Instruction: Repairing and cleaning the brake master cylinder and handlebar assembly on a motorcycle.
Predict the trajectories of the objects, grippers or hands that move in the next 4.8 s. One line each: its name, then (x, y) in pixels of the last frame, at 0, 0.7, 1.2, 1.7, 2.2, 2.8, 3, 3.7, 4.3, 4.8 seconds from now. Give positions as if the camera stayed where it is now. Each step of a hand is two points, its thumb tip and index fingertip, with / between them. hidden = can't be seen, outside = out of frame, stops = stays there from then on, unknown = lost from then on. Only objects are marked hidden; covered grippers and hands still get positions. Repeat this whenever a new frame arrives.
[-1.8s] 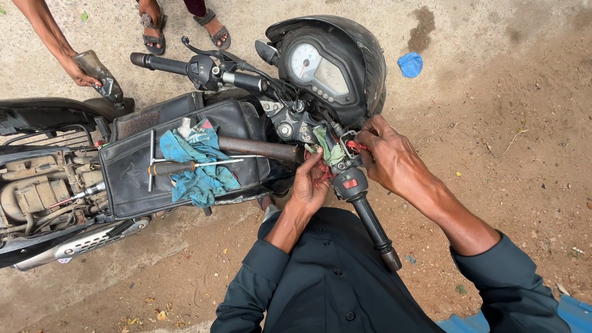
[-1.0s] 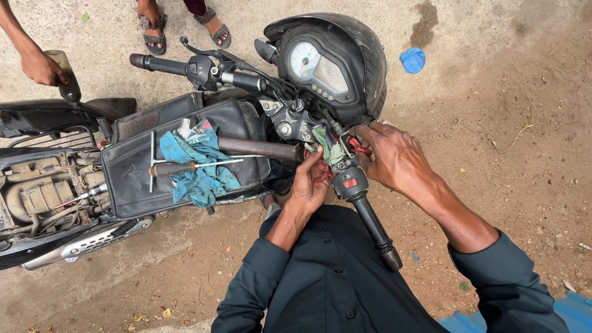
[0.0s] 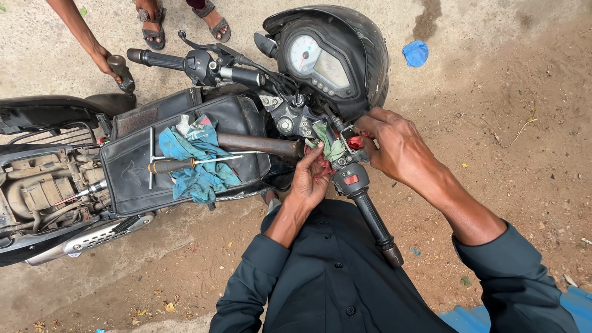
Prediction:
right hand: (366, 140)/(360, 129) (353, 135)/(349, 124) (354, 136)/(345, 123) (359, 138)/(351, 120) (356, 140)/(350, 129) (362, 140)/(347, 129) (359, 140)/(350, 128) (366, 141)/(353, 130) (361, 139)/(353, 133) (363, 141)/(357, 126)

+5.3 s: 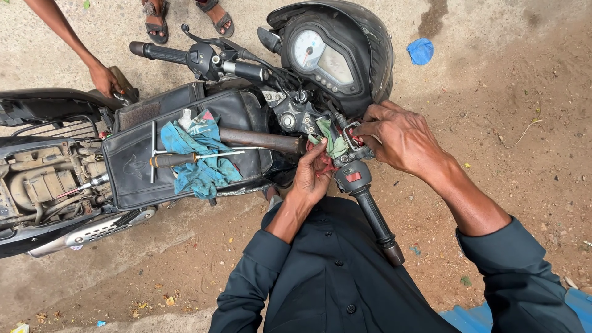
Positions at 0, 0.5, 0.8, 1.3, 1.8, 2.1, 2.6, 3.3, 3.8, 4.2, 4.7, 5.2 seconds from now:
small soaked red rag: (356, 136) (354, 136) (356, 136) (355, 134) (355, 137) (356, 138) (361, 135) (364, 133) (362, 132) (357, 132) (410, 142) (496, 199)
larger red cloth: (323, 164) (323, 163) (322, 162) (322, 163) (322, 163) (322, 163) (324, 161) (324, 159) (323, 159) (322, 159) (325, 157) (315, 152)
left hand: (322, 141)/(320, 145) (322, 140)/(320, 144) (322, 140)/(322, 145) (323, 142)/(323, 144) (323, 142)/(322, 143) (323, 141)/(322, 143) (325, 139)/(324, 142) (325, 137)/(324, 140) (324, 137)/(321, 145) (322, 135)/(319, 145) (322, 134)/(321, 136) (310, 129)/(311, 137)
right hand: (368, 143)/(357, 134) (365, 143)/(357, 133) (365, 141)/(356, 131) (362, 140)/(357, 131) (365, 140)/(362, 135) (368, 144)/(363, 134) (374, 136)/(373, 126) (377, 133)/(376, 125) (376, 133)/(373, 124) (374, 132)/(372, 126) (437, 140)/(436, 135) (567, 247)/(556, 247)

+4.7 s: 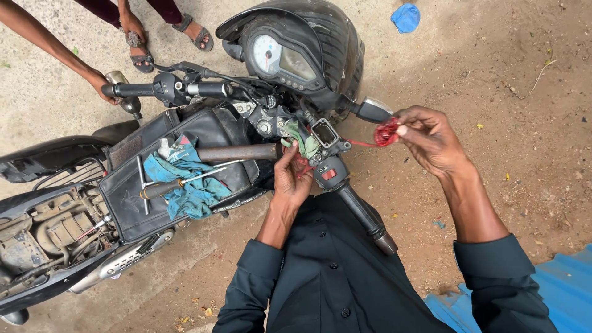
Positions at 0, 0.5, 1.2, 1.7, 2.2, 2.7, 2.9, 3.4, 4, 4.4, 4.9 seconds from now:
small soaked red rag: (386, 133) (480, 165) outside stops
larger red cloth: (302, 166) (291, 162) (269, 173) (288, 171) (287, 165) (287, 159) (289, 162) (296, 170) (301, 177) (296, 172) (281, 182)
left hand: (294, 144)/(294, 146) (281, 141)/(284, 149) (254, 154)/(267, 157) (278, 157)/(289, 157) (284, 153)/(301, 147) (270, 155)/(300, 149) (270, 152)/(302, 147) (284, 158)/(298, 154) (286, 162)/(298, 153) (282, 158)/(296, 149) (264, 179)/(278, 170)
right hand: (401, 129)/(398, 124) (587, 207)/(576, 210) (372, 143)/(383, 123) (347, 152)/(345, 128) (303, 171)/(279, 156) (307, 182)/(289, 161) (304, 181)/(286, 159) (312, 199)/(292, 191) (373, 180)/(371, 173) (360, 193)/(357, 183) (354, 196)/(353, 185)

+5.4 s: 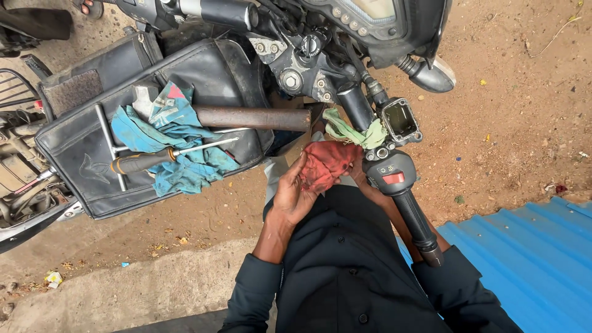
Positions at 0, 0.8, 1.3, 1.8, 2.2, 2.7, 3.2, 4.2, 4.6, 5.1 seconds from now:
larger red cloth: (327, 164) (358, 164) (443, 148) (441, 137) (420, 121) (421, 115) (422, 116) (450, 140) (460, 137) (409, 160)
left hand: (302, 151)/(326, 147) (357, 142)/(361, 134) (376, 148)/(378, 137) (391, 154)/(396, 140) (349, 145)/(348, 122) (348, 143)/(356, 129) (353, 145)/(368, 125) (360, 153)/(366, 130) (354, 148)/(370, 137) (352, 151)/(375, 144)
right hand: (385, 175)/(382, 163) (397, 144)/(391, 132) (510, 125)/(491, 131) (448, 138)/(443, 127) (417, 101)/(402, 101) (418, 79)/(394, 100) (408, 80)/(380, 88) (498, 178)/(498, 148) (492, 135)/(501, 128) (408, 166)/(413, 147)

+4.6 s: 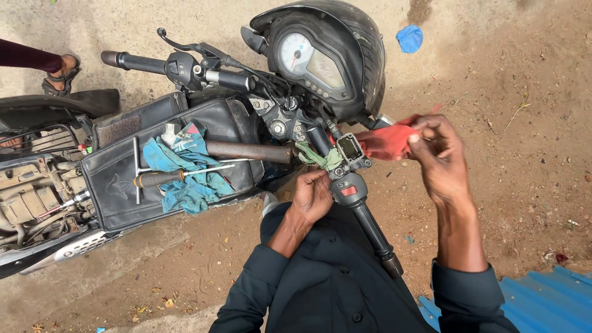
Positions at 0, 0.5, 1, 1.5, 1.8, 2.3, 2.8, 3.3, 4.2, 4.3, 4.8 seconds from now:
larger red cloth: (388, 142) (349, 155) (338, 149) (348, 149) (348, 149) (346, 153) (344, 149) (347, 155) (349, 155) (348, 155) (348, 144)
right hand: (410, 137)/(412, 131) (349, 160)/(350, 146) (355, 156)/(348, 144) (358, 155)/(357, 142) (365, 164)/(357, 152) (359, 158)/(354, 148) (366, 172)/(349, 159) (361, 172)/(350, 154) (373, 173)/(346, 154) (376, 176)/(348, 154) (362, 169)/(340, 149)

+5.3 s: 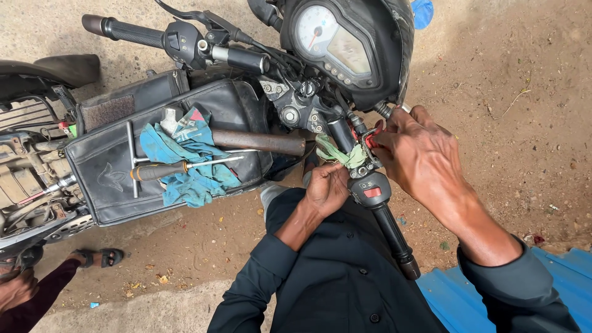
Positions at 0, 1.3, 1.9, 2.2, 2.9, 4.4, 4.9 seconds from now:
larger red cloth: (374, 138) (376, 141) (387, 122) (388, 110) (388, 109) (385, 126) (355, 130)
left hand: (340, 162)/(349, 154) (342, 160)/(351, 153) (335, 167)/(343, 159) (342, 159)/(350, 143) (336, 151)/(342, 129) (324, 161)/(315, 122) (324, 168)/(314, 124)
right hand: (380, 153)/(380, 139) (388, 146)/(388, 140) (415, 125)/(410, 121) (395, 117)/(389, 99) (392, 107)/(373, 105) (395, 128)/(395, 118) (388, 134)/(385, 132)

